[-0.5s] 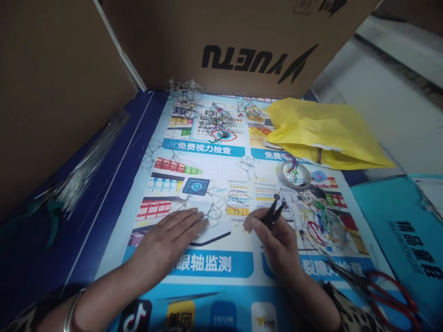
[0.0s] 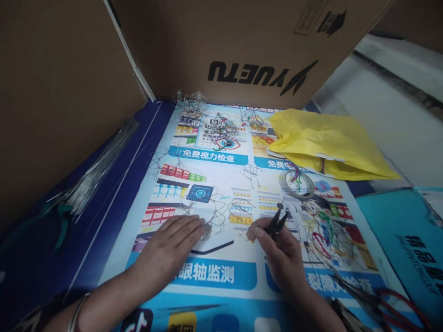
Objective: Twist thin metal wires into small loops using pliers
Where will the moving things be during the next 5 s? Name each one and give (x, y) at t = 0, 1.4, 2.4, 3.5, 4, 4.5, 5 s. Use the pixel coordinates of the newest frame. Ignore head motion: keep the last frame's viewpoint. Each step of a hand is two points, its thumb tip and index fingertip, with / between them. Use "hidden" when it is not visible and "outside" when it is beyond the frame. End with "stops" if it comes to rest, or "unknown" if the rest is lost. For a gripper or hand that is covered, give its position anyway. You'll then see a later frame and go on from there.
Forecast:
looped silver wire frame: (214, 216) (210, 218) (187, 228) (144, 230) stops
bent silver wire piece: (158, 165) (158, 165) (158, 165) hidden hidden (161, 166) (172, 164)
left hand: (188, 239)/(208, 229) (179, 240)/(201, 232) (171, 201)/(176, 198) (144, 200)/(153, 192) (151, 192)/(159, 187) (149, 180)/(162, 177) (158, 169)/(168, 167)

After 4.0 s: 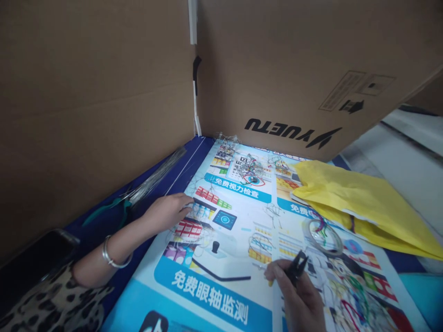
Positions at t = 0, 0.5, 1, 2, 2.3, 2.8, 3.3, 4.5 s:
looped silver wire frame: (186, 237) (186, 237) (186, 237) (186, 237) (186, 237) (186, 237) (184, 236) (229, 241)
bent silver wire piece: hidden (198, 188) (208, 188) (213, 190) (210, 185) stops
left hand: (190, 207)/(194, 204) (189, 197)/(198, 197) (199, 190)/(205, 190) (203, 170)/(205, 174) (203, 167)/(204, 172) (200, 199)/(200, 196) (193, 221)/(199, 214) (216, 224)/(210, 221)

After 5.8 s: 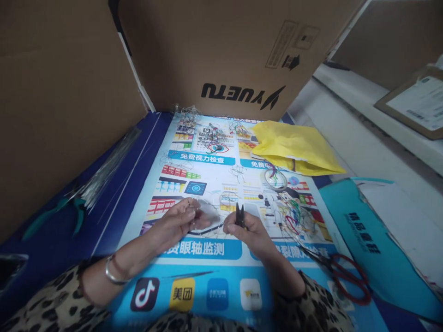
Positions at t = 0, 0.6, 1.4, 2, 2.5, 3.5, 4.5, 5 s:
small black pliers: (240, 218) (229, 223) (246, 209) (247, 214) (247, 220) (246, 225) (249, 228) (251, 230)
looped silver wire frame: (208, 218) (209, 234) (215, 222) (214, 223) (213, 225) (213, 231) stops
left hand: (196, 213)/(197, 208) (196, 215)/(204, 220) (201, 215)/(199, 214) (200, 215)/(195, 216) (200, 216)/(196, 217) (205, 230)/(203, 218) (207, 228)/(206, 217) (206, 225)/(209, 217)
right hand: (228, 227)/(228, 229) (221, 236)/(222, 236) (234, 216)/(234, 219) (235, 219)/(234, 221) (235, 219)/(235, 222) (235, 222)/(235, 222) (237, 223)/(236, 222) (240, 224)/(236, 221)

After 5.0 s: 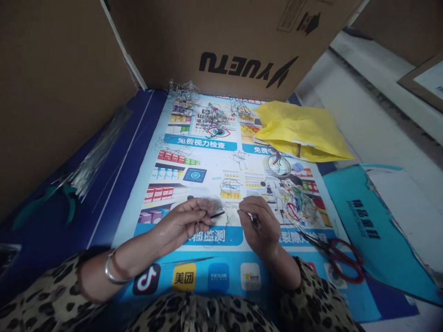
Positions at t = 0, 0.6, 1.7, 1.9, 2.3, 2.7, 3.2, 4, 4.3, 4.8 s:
small black pliers: (255, 219) (253, 211) (220, 261) (215, 260) (211, 256) (213, 264) (237, 231) (230, 222) (226, 221) (245, 195)
looped silver wire frame: (217, 221) (219, 220) (215, 222) (214, 222) (212, 223) (210, 225) (212, 226) (213, 232) (212, 231) (209, 225)
left hand: (207, 214)/(210, 206) (205, 206)/(210, 210) (207, 212)/(212, 214) (208, 213)/(212, 215) (209, 212)/(212, 215) (207, 211)/(208, 207) (210, 219)/(209, 215) (211, 222)/(214, 223) (209, 221)/(214, 220) (201, 206)/(204, 208)
right hand: (242, 213)/(239, 210) (241, 207)/(239, 206) (225, 237)/(219, 241) (222, 237)/(217, 240) (219, 238)/(215, 238) (218, 241)/(215, 243) (230, 224)/(223, 223) (224, 218)/(217, 218) (218, 218)/(213, 217) (243, 202)/(236, 204)

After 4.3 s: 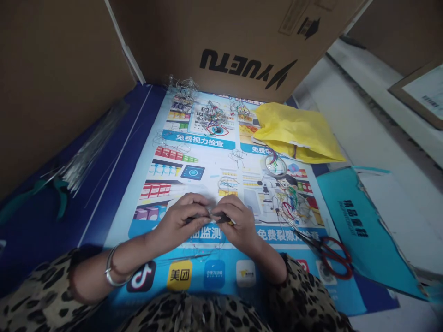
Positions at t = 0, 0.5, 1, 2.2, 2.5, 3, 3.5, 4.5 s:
small black pliers: (224, 218) (243, 193) (228, 226) (210, 214) (210, 216) (211, 217) (211, 217) (213, 220)
looped silver wire frame: (210, 228) (207, 222) (202, 213) (196, 225) (197, 228) (198, 230) (198, 231) (199, 234)
left hand: (207, 218)/(212, 217) (199, 203)/(202, 204) (194, 198)/(196, 201) (197, 203)/(201, 205) (199, 207)/(202, 207) (200, 210)/(204, 209) (200, 211)/(205, 210) (201, 215)/(205, 214)
right hand: (217, 215)/(212, 214) (242, 199)/(235, 201) (224, 226)/(222, 215) (211, 220)/(221, 217) (211, 222)/(221, 219) (212, 224)/(221, 222) stops

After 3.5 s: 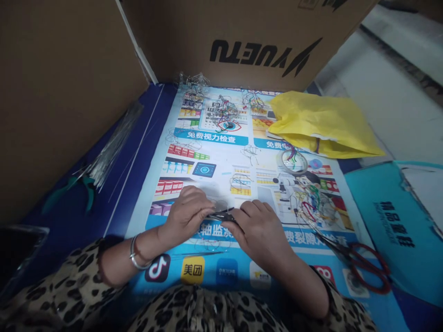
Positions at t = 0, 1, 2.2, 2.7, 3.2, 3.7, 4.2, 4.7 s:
looped silver wire frame: (210, 230) (210, 233) (210, 234) (212, 237) stops
left hand: (211, 210)/(216, 209) (212, 214)/(217, 213) (213, 212)/(218, 211) (214, 216)/(219, 216) (214, 217)/(220, 217) stops
right hand: (225, 223)/(234, 220) (225, 225)/(233, 223) (229, 224)/(238, 223) (226, 227)/(235, 226) stops

